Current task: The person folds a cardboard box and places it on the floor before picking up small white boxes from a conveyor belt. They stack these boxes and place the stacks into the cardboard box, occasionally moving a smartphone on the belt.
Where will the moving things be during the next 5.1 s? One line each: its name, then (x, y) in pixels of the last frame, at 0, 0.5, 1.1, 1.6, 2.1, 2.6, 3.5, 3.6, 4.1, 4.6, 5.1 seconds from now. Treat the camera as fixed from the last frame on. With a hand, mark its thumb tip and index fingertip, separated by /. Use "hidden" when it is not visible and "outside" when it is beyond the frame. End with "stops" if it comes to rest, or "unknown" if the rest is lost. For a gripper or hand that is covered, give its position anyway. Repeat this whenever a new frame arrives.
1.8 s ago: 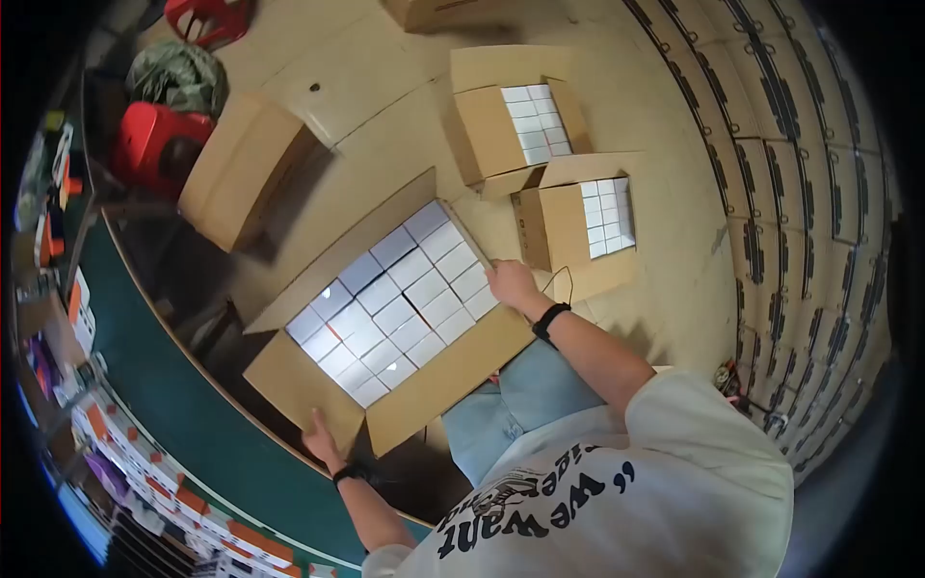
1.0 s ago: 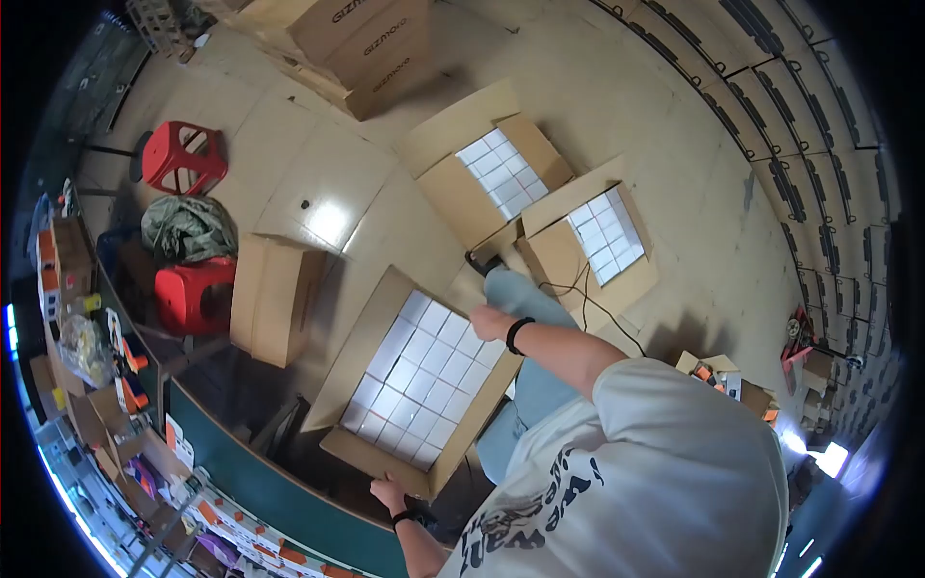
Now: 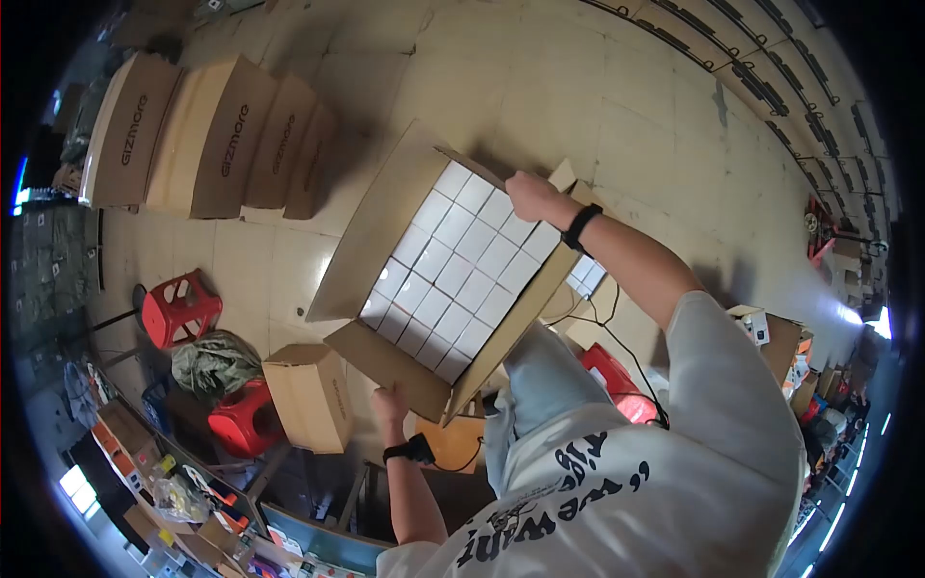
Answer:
cardboard carton filled with white boxes: (452, 272) (436, 251) (419, 310) stops
brown Gizmore cardboard carton: (308, 396) (308, 396) (308, 396) (308, 396) (313, 401) (307, 441) (403, 515) (426, 524) (486, 536) (494, 511) (501, 548)
left hand: (397, 381)/(392, 390) (438, 340)/(436, 349) (492, 529)/(495, 524) (329, 523)/(318, 535) (304, 513)/(284, 516) (301, 508)/(285, 516) (431, 548)/(432, 546) (466, 553)/(466, 554) (557, 570)/(536, 573) (572, 575)/(550, 576) outside
right hand: (521, 202)/(520, 203) (506, 205)/(508, 189) (473, 329)/(477, 332) (355, 392)/(362, 392) (303, 402)/(296, 396) (303, 446)/(299, 449) (433, 547)/(431, 553) (461, 549)/(458, 555) (543, 545)/(525, 534) (485, 479)/(451, 468) (487, 526)/(479, 510)

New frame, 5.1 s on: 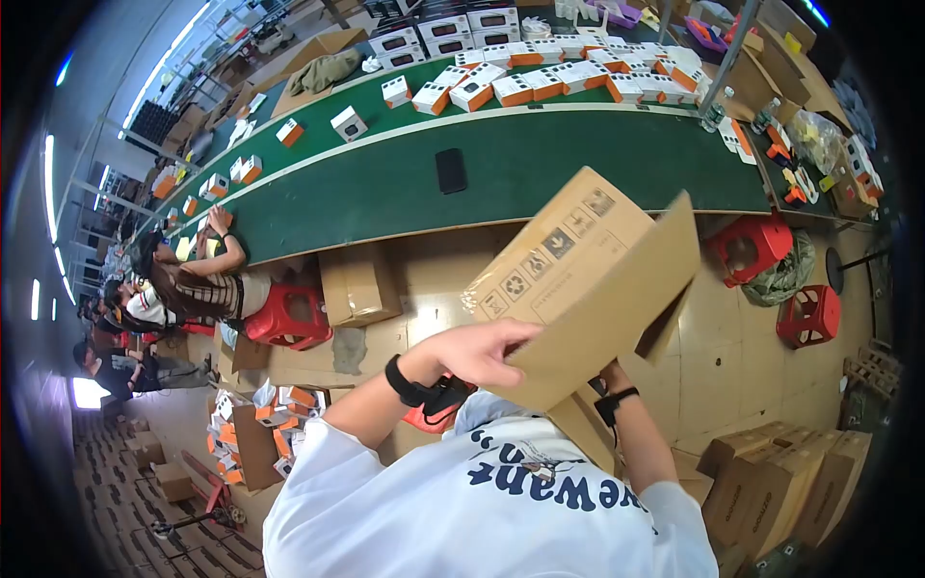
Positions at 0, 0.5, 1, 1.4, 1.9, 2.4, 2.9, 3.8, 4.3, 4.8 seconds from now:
brown Gizmore cardboard carton: (581, 296) (560, 307) (578, 326) (634, 328) (629, 307) (613, 295) (607, 270) (634, 280) (634, 301) (624, 305)
red plastic stool: (431, 413) (431, 413) (431, 413) (431, 413) (463, 378) (431, 373) (422, 366) stops
left hand: (516, 380)/(557, 349) (474, 315)/(501, 275) (492, 298)/(502, 270) (554, 275)/(563, 259) (479, 367)/(474, 364) (505, 353)/(502, 340) (557, 326)/(561, 324) (569, 327)/(547, 303) (575, 327)/(550, 306) (579, 266)/(582, 239)
right hand: (605, 328)/(605, 325) (628, 366)/(649, 338) (674, 386)/(684, 369) (665, 419)/(683, 409) (624, 396)/(627, 396) (634, 373)/(656, 358) (649, 335)/(662, 321) (623, 355)/(636, 346) (606, 392)/(617, 411) (603, 405)/(608, 411)

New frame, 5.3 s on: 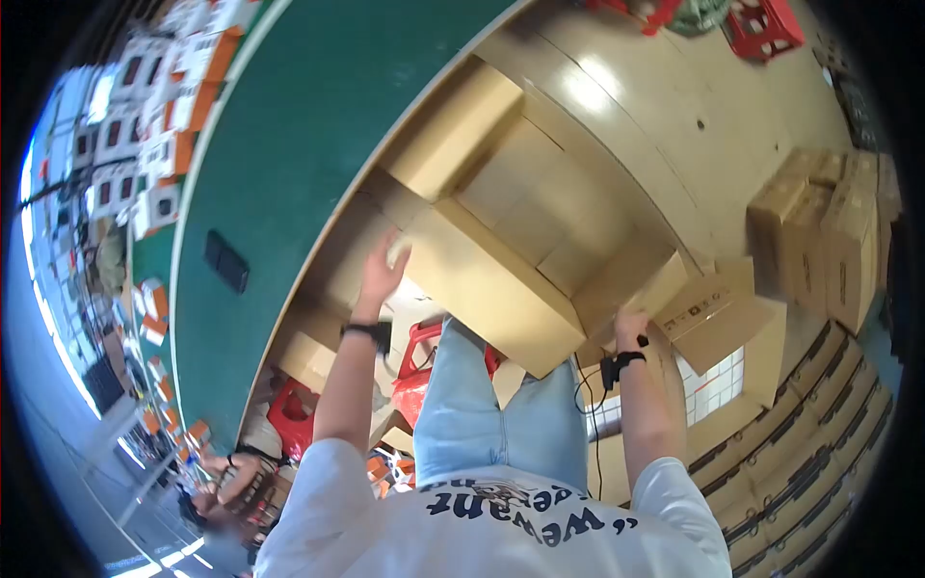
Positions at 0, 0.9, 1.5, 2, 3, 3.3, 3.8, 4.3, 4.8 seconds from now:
brown Gizmore cardboard carton: (532, 224) (496, 271) (496, 271) hidden hidden hidden hidden hidden hidden
small white and orange box: hidden (162, 204) (163, 202) (164, 216) (190, 290) (193, 287) (193, 286) (181, 301) (182, 302)
small white and orange box: hidden (119, 309) (119, 309) (119, 309) (119, 309) (107, 255) (107, 294) (123, 312) (134, 302)
small white and orange box: hidden (126, 334) (126, 334) (126, 334) (126, 334) (126, 334) (126, 334) (126, 334) (127, 252)
left hand: (410, 250)/(394, 225) (292, 392)/(297, 387) (332, 426)/(338, 420) (256, 401)/(262, 398) (189, 304)/(168, 301) (192, 297)/(169, 296) (193, 296)/(169, 297) (177, 289)/(159, 292) (181, 286)/(163, 289)
right hand: (617, 305)/(643, 304) (445, 379)/(451, 377) (165, 226)/(148, 202) (159, 226)/(137, 222) (163, 197)/(162, 157) (165, 234)/(152, 192) (171, 266)/(152, 251) (172, 226)/(169, 207) (164, 234)/(152, 210)

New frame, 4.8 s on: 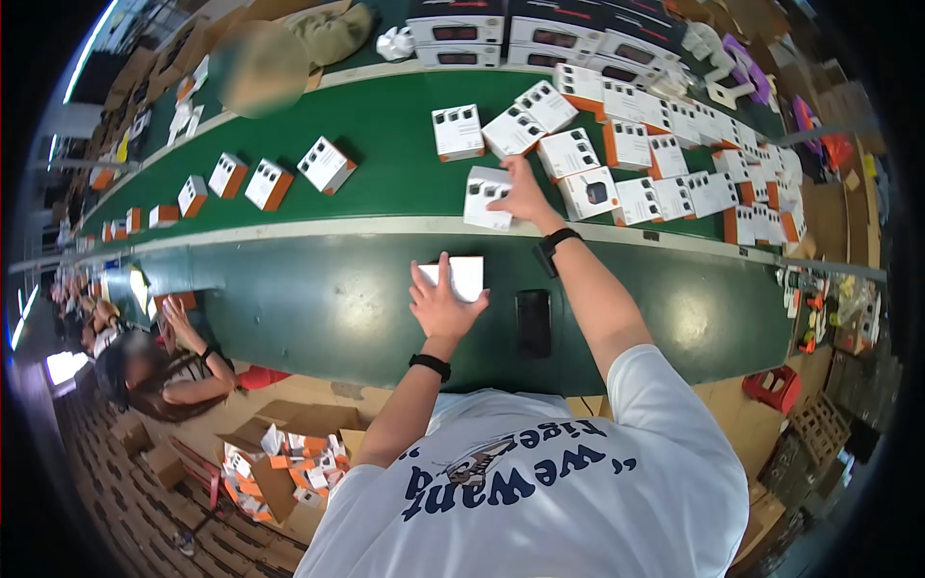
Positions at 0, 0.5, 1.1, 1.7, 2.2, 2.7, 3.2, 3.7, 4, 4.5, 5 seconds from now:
small white and orange box: (431, 279) (431, 282) (425, 280) (423, 280) (424, 279) (422, 278) (424, 280) (422, 265) (431, 279) (591, 471) (639, 411)
small white and orange box: (465, 277) (476, 271) (470, 270) (465, 266) (467, 271) (462, 273) (463, 271) (455, 261) (466, 277) (607, 494) (645, 423)
small white and orange box: (488, 198) (496, 243) (496, 243) (496, 243) (496, 243) (496, 243) (496, 243) (484, 251) (495, 269) (615, 504) (647, 433)
small white and orange box: (588, 192) (588, 193) (512, 228) (514, 233) (543, 231) (515, 236) (515, 236) (504, 235) (511, 255) (617, 503) (647, 441)
small white and orange box: (513, 133) (513, 133) (513, 133) (513, 133) (513, 133) (542, 160) (540, 206) (529, 212) (537, 231) (635, 512) (653, 449)
left hand: (482, 295)/(441, 255) (499, 285)/(461, 239) (498, 279)/(469, 236) (485, 286)/(461, 242) (485, 285)/(468, 246) (481, 291)/(462, 253) (485, 287)/(463, 248) (453, 287)/(434, 233) (457, 301)/(435, 249) (564, 474)/(609, 458) (622, 421)/(646, 409)
right hand: (489, 207)/(504, 167) (586, 196)/(619, 186) (513, 227)/(526, 210) (530, 197)/(543, 146) (576, 243)/(567, 217) (550, 177)/(552, 132) (532, 215)/(545, 193) (521, 270)/(500, 207) (518, 284)/(508, 228) (596, 507)/(637, 489) (630, 445)/(652, 433)

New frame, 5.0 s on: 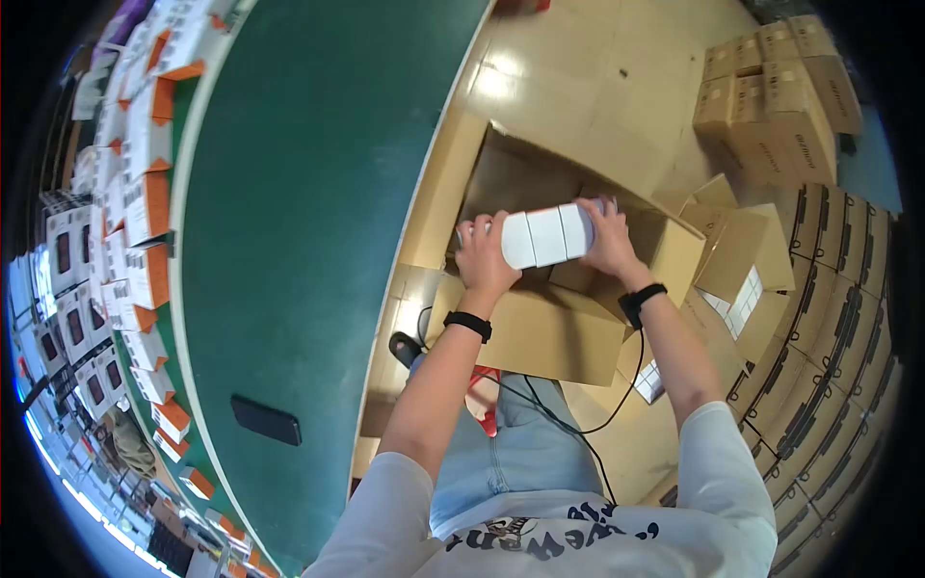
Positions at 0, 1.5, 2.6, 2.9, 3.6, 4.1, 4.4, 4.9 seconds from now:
brown Gizmore cardboard carton: (549, 267) (517, 252) (528, 299) (410, 428) hidden hidden hidden hidden
small white and orange box: (487, 244) (465, 271) (465, 271) hidden hidden hidden hidden hidden
small white and orange box: (517, 240) (470, 248) (470, 248) hidden hidden hidden hidden hidden
small white and orange box: (546, 236) (474, 225) (474, 225) hidden hidden hidden hidden hidden
small white and orange box: (574, 231) (475, 202) (475, 202) hidden hidden hidden hidden hidden
small white and orange box: (598, 224) (474, 182) (474, 182) hidden hidden hidden hidden hidden
small white and orange box: hidden hidden (185, 380) (185, 380) (185, 380) (186, 345) (185, 359) (194, 360)
small white and orange box: hidden hidden (159, 357) (159, 357) (174, 342) (178, 308) (170, 325) (172, 337)
left hand: (511, 267)/(504, 216) (519, 324)/(519, 320) (376, 457)/(375, 448) (330, 453)/(295, 460) (334, 437)/(295, 454) (330, 445)/(293, 459) stops
right hand: (579, 251)/(578, 200) (493, 212)/(514, 201) (498, 321)/(500, 316) (237, 385)/(232, 365) (187, 333)/(152, 339) (190, 346)/(169, 336) (181, 366)/(175, 360) (190, 386)/(164, 349)

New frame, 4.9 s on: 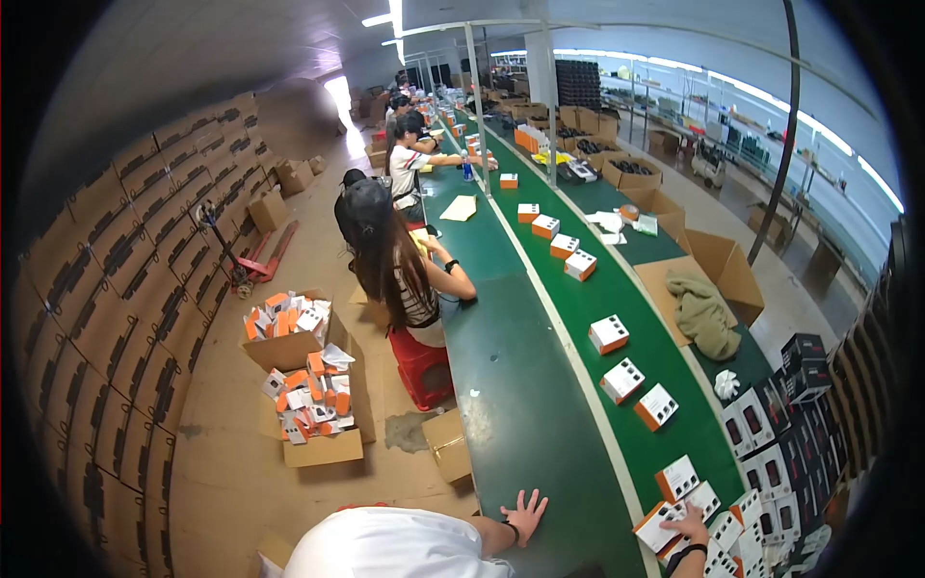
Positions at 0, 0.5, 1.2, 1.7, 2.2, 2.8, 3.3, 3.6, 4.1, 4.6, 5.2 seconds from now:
small white and orange box: (659, 527) (631, 542) (584, 506) (594, 504) (594, 504) (594, 504) (594, 504) (594, 504) (592, 513) (592, 513) (591, 505)
small white and orange box: (682, 529) (657, 534) (612, 499) (621, 494) (621, 494) (621, 494) (621, 494) (621, 494) (620, 507) (620, 512) (614, 512)
small white and orange box: hidden hidden hidden hidden hidden (693, 499) (690, 501) (686, 490) (660, 497) (654, 507) (640, 520)
small white and orange box: hidden hidden hidden hidden hidden (700, 534) (700, 534) (700, 534) (703, 527) (686, 520) (660, 526)
left hand: (521, 545)/(546, 498) (512, 539)/(543, 496) (470, 560)/(479, 556) (469, 538)/(473, 534) (485, 512)/(473, 519) (507, 554)/(508, 555) (503, 542)/(503, 541) (580, 504)/(627, 475) (583, 518)/(648, 501) (590, 510)/(641, 521) (589, 531)/(632, 502)
right hand: (658, 528)/(690, 504) (620, 557)/(664, 522) (567, 519)/(614, 480) (508, 549)/(503, 547) (503, 555)/(500, 546) (564, 545)/(565, 547) (675, 501)/(695, 513) (664, 493)/(687, 494) (688, 528)/(710, 535) (671, 541)/(700, 511) (650, 543)/(676, 508)

